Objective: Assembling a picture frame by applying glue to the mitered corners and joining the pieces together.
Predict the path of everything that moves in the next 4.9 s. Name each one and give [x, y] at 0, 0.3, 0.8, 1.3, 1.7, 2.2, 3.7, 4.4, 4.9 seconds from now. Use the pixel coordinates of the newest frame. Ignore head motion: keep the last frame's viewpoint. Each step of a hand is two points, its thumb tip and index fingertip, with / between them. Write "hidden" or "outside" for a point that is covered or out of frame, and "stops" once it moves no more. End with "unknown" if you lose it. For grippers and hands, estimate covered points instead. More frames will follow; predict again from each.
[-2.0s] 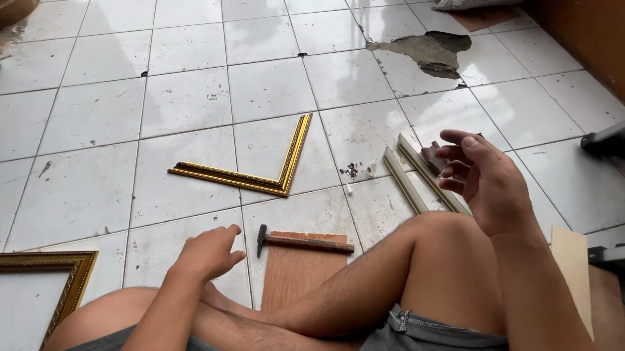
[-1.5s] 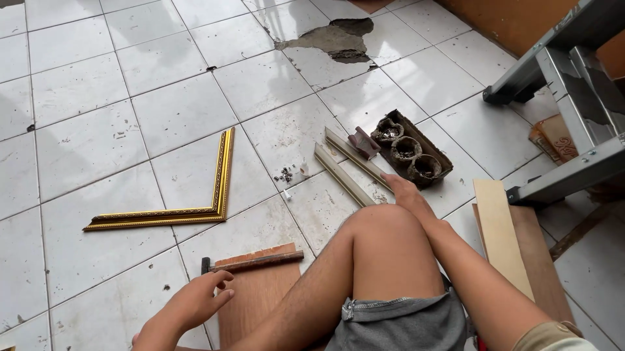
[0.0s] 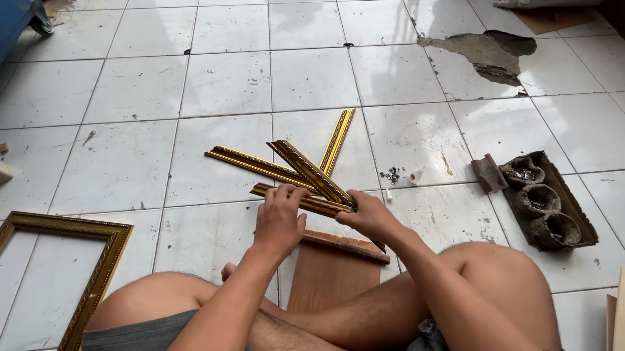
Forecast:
gold frame molding strip: [320, 182] [317, 186] [310, 165] [282, 194] [273, 188] [273, 188] [270, 204] stops
gold frame molding strip: [305, 201] [289, 216] [285, 225] [274, 236] [267, 217] [334, 162] [344, 171] [340, 172] [338, 172]
left hand: [302, 218]/[306, 195] [313, 228]/[321, 204] [298, 217]/[312, 209] [305, 238]/[305, 238] [293, 213]/[303, 206] [321, 181]/[306, 170] [324, 216]/[320, 201] stops
right hand: [336, 217]/[344, 210] [333, 217]/[337, 212] [328, 200]/[326, 177] [320, 208]/[319, 191] [336, 176]/[330, 179] [352, 159]/[345, 171] [338, 200]/[348, 193] [340, 192]/[348, 197] [338, 194]/[347, 201]

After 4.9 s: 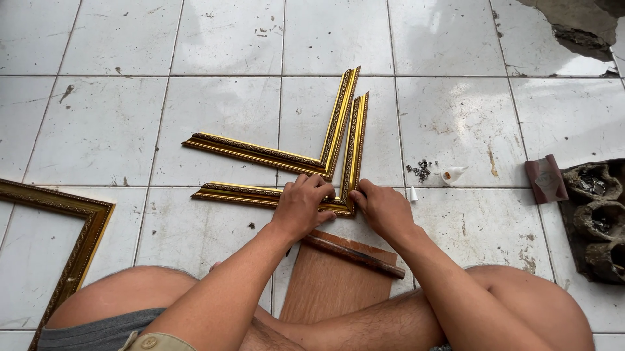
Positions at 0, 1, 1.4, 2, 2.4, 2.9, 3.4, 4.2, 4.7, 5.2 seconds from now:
small white glue bottle: [451, 175] [451, 175] [451, 175] [451, 175] [451, 175] [451, 175] [451, 175] [364, 216] stops
left hand: [331, 216]/[332, 196] [332, 214]/[334, 193] [331, 212]/[332, 191] [332, 213]/[337, 188] [330, 210]/[354, 189] [324, 204]/[355, 198] [326, 207]/[350, 198] [320, 202]/[351, 197] stops
right hand: [353, 191]/[362, 198] [354, 195]/[358, 201] [353, 195]/[358, 201] [354, 196]/[358, 200] [357, 201]/[360, 204] [389, 191]/[385, 184] [459, 195]/[474, 166] [365, 223]/[368, 215] [366, 227]/[374, 222] [362, 228]/[373, 223]

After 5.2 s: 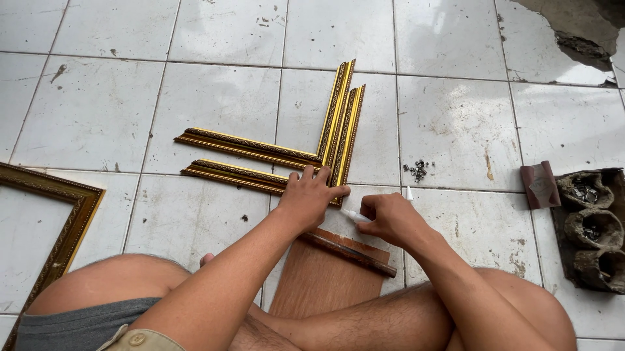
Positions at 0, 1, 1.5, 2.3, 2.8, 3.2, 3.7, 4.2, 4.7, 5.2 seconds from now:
small white glue bottle: [356, 216] [356, 217] [356, 217] [456, 172] stops
right hand: [356, 225]/[368, 220] [354, 225]/[368, 221] [353, 224]/[368, 222] [452, 174]/[465, 165] [384, 182]/[400, 178] [343, 210]/[352, 196] [346, 221]/[353, 214] [346, 209]/[357, 204] [342, 205]/[353, 205] [338, 211]/[350, 210]

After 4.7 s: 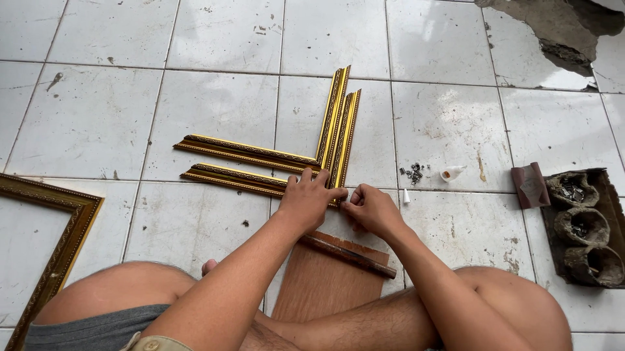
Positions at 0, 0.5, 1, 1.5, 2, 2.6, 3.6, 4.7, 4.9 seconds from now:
gold frame molding strip: [258, 183] [257, 180] [253, 175] [254, 177] [254, 177] [256, 176] [272, 187] [284, 105] [291, 109]
gold frame molding strip: [344, 146] [343, 144] [340, 141] [340, 140] [340, 141] [342, 142] [361, 153] [449, 176] [433, 197]
left hand: [316, 202]/[342, 195] [315, 199]/[342, 193] [318, 195]/[335, 193] [327, 198]/[336, 199] [333, 205]/[339, 173] [336, 212]/[343, 161] [340, 212]/[343, 173] [312, 178]/[304, 147] [309, 185]/[299, 153]
right hand: [342, 208]/[352, 209] [338, 214]/[350, 213] [347, 203]/[355, 205] [346, 203]/[354, 205] [346, 203]/[353, 205] [348, 201]/[355, 204] [357, 171]/[351, 181] [352, 210]/[363, 202] [347, 219]/[356, 212]

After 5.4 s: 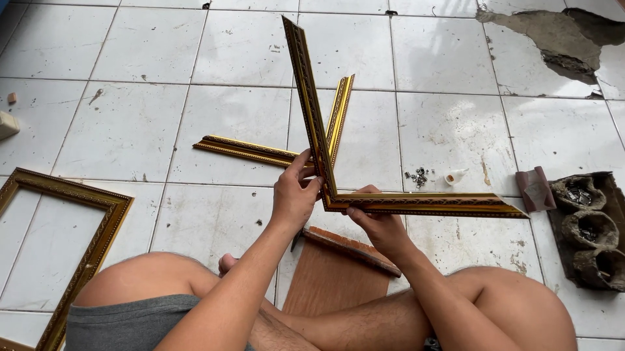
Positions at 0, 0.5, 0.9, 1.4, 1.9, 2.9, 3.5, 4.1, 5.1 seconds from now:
gold frame molding strip: [310, 110] [303, 95] [296, 102] [318, 105] [324, 95] [342, 106] [348, 108] [348, 105] [294, 107]
gold frame molding strip: [426, 205] [426, 230] [393, 245] [381, 268] [373, 275] [368, 276] [368, 277] [368, 278] [352, 275]
small white glue bottle: [454, 177] [454, 177] [454, 177] [454, 177] [423, 170] [366, 207] [366, 208] [367, 208] [380, 189]
left hand: [320, 178]/[309, 147] [337, 213]/[343, 151] [333, 209]/[334, 170] [339, 216]/[347, 177] [335, 212]/[347, 176] [335, 211]/[351, 185] [336, 211]/[353, 186] [335, 212]/[353, 186] [340, 212]/[340, 176]
right hand: [346, 209]/[349, 201] [347, 204]/[347, 176] [350, 227]/[340, 185] [465, 189]/[484, 171] [423, 164]/[418, 158] [361, 213]/[355, 208] [361, 214]/[359, 213] [361, 213]/[360, 215] [374, 195]/[372, 183]

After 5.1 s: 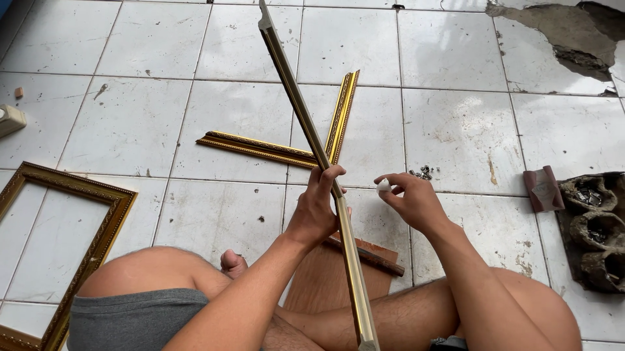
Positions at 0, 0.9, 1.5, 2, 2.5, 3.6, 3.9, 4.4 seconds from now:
gold frame molding strip: [298, 102] [274, 116] [250, 111] [299, 101] [298, 123] [280, 109] [270, 103] [280, 157]
gold frame molding strip: [354, 273] [325, 276] [355, 261] [445, 139] [420, 139] [418, 182] [359, 256] [319, 255]
left hand: [344, 210]/[344, 173] [355, 203]/[351, 181] [334, 191]/[325, 170] [374, 207]/[337, 141] [374, 209]/[339, 145] [362, 203]/[325, 142] [354, 204]/[327, 169] [362, 206]/[327, 168]
right hand: [379, 192]/[377, 180] [343, 191]/[354, 173] [336, 231]/[331, 183] [389, 167]/[375, 159] [388, 160]/[382, 176] [350, 196]/[349, 183] [353, 216]/[338, 191] [384, 194]/[379, 187]

